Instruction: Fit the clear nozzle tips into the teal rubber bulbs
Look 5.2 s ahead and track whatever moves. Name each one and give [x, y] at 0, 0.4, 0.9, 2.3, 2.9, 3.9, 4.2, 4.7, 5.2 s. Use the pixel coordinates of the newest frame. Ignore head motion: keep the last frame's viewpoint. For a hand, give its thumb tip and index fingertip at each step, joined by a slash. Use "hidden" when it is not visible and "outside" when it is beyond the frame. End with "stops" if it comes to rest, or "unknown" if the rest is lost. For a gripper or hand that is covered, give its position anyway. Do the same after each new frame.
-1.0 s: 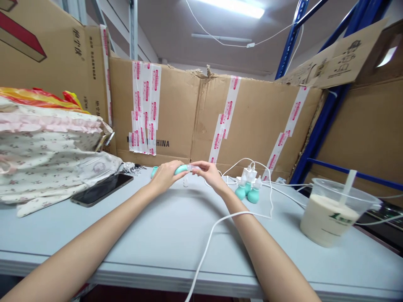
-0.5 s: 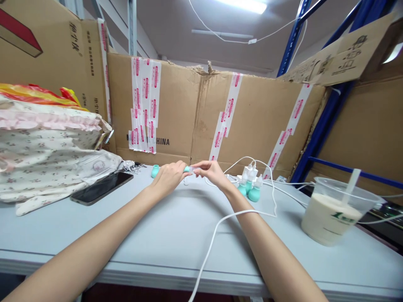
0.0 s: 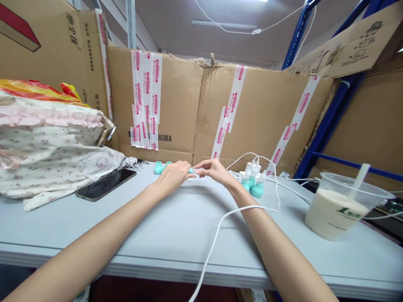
teal rubber bulb: [190, 171] [189, 168] hidden [188, 166] [192, 171] [266, 196] [265, 194] [265, 195] [256, 193]
clear nozzle with white tip: [196, 172] [196, 169] hidden [190, 154] [197, 154] hidden hidden hidden hidden
left hand: [196, 175]/[186, 171] [195, 173]/[190, 167] [194, 177]/[200, 162] [187, 161]/[187, 151] [179, 155]/[182, 152] [173, 159]/[174, 159] [174, 161]/[174, 161] stops
right hand: [195, 172]/[193, 170] [194, 171]/[196, 167] [194, 175]/[199, 164] [184, 173]/[184, 167] [187, 174]/[191, 167] [255, 196]/[260, 191] [254, 196]/[258, 189] [255, 195]/[261, 189] [255, 198]/[259, 194]

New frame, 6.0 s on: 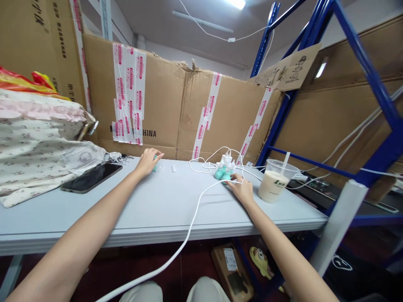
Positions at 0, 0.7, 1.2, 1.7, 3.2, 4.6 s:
small white nozzle tip: hidden hidden hidden hidden [162, 150] [179, 158]
left hand: [164, 154]/[163, 156] [165, 155]/[163, 148] [164, 154]/[162, 148] [163, 154]/[162, 151] [164, 152]/[162, 142] [180, 159]/[182, 157]
right hand: [227, 180]/[231, 178] [226, 181]/[231, 179] [229, 196]/[231, 188] [182, 171]/[180, 166] [172, 164]/[172, 164] [181, 156]/[181, 158]

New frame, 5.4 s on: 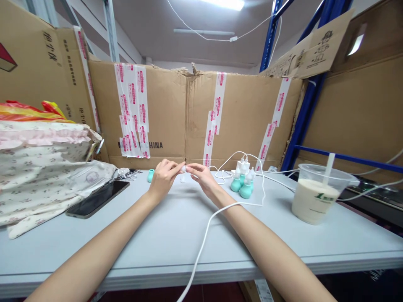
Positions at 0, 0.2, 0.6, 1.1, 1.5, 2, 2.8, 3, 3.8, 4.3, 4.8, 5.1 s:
clear nozzle cap: hidden hidden hidden hidden hidden [167, 182] [166, 183] [166, 170] [162, 160] [176, 169] stops
small white nozzle tip: [183, 169] [182, 167] [183, 167] [184, 170] [186, 167] [196, 183] [192, 181] [189, 179] [178, 172] hidden hidden hidden
left hand: [181, 171]/[187, 163] [181, 169]/[186, 160] [179, 168]/[187, 160] [178, 170]/[191, 164] [182, 169]/[188, 161] [166, 172]/[165, 165] [167, 183]/[167, 179] [167, 173]/[166, 168] [163, 163]/[162, 158] [179, 173]/[179, 166] stops
right hand: [186, 168]/[186, 167] [186, 165]/[185, 165] [187, 167]/[182, 165] [186, 170]/[183, 168] [188, 166]/[183, 165] [194, 182]/[198, 179] [192, 179]/[193, 180] [184, 180]/[184, 181] [177, 171]/[176, 174] [183, 169]/[182, 167] stops

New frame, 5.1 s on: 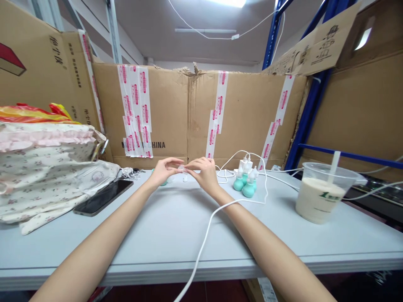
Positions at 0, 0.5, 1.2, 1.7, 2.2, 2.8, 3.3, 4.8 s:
clear nozzle cap: [181, 168] [184, 168] [183, 166] [182, 167] [183, 166] [182, 168] [172, 169] [184, 167]
left hand: [185, 171]/[183, 163] [186, 169]/[184, 164] [187, 168]/[187, 165] [187, 168]/[186, 165] [188, 168]/[187, 164] [187, 168]/[188, 168] [177, 165]/[176, 167] [186, 169]/[186, 170]
right hand: [185, 168]/[185, 168] [184, 170]/[185, 169] [186, 169]/[184, 164] [186, 169]/[185, 167] [187, 167]/[186, 165] [185, 170]/[185, 167] [194, 176]/[196, 175] [188, 168]/[188, 166]

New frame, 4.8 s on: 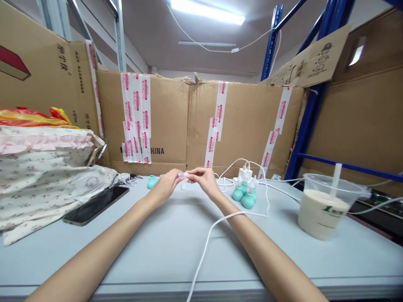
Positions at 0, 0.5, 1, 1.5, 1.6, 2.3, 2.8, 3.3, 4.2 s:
teal rubber bulb: hidden hidden hidden hidden [161, 186] [164, 163] [177, 182] stops
clear nozzle cap: [181, 174] [184, 180] [186, 181] [187, 177] [191, 174] [193, 171] [186, 179] stops
left hand: [183, 177]/[183, 178] [185, 181]/[184, 183] [186, 185]/[188, 177] [183, 183]/[181, 168] [173, 178]/[170, 167] [160, 159]/[161, 160] [186, 184]/[183, 185] [186, 183]/[182, 183] [186, 184]/[183, 180]
right hand: [185, 176]/[186, 173] [186, 179]/[187, 180] [185, 181]/[184, 178] [190, 175]/[189, 180] [194, 170]/[193, 176] [194, 168]/[194, 172] [188, 174]/[188, 176] [185, 179]/[185, 180] [182, 180]/[182, 180]

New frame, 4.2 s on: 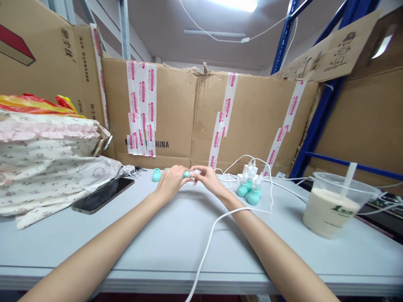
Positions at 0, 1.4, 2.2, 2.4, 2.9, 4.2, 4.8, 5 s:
teal rubber bulb: [186, 174] [200, 181] [241, 198] [240, 197] hidden [239, 197] stops
clear nozzle cap: [193, 174] [199, 167] [243, 181] [243, 179] hidden [242, 182] stops
clear nozzle cap: hidden [177, 184] [177, 184] [177, 184] [177, 184] [172, 168] [172, 176] [172, 178]
left hand: [192, 178]/[189, 175] [180, 166]/[182, 162] [177, 167]/[183, 177] [174, 165]/[183, 178] [179, 178]/[177, 175] [175, 173]/[173, 168] [174, 185]/[175, 177] [177, 184]/[177, 174]
right hand: [189, 174]/[189, 174] [198, 182]/[199, 178] [239, 186]/[244, 186] [241, 184]/[245, 185] [221, 177]/[219, 171] [188, 179]/[189, 179] [187, 180]/[188, 180] [186, 177]/[187, 178]

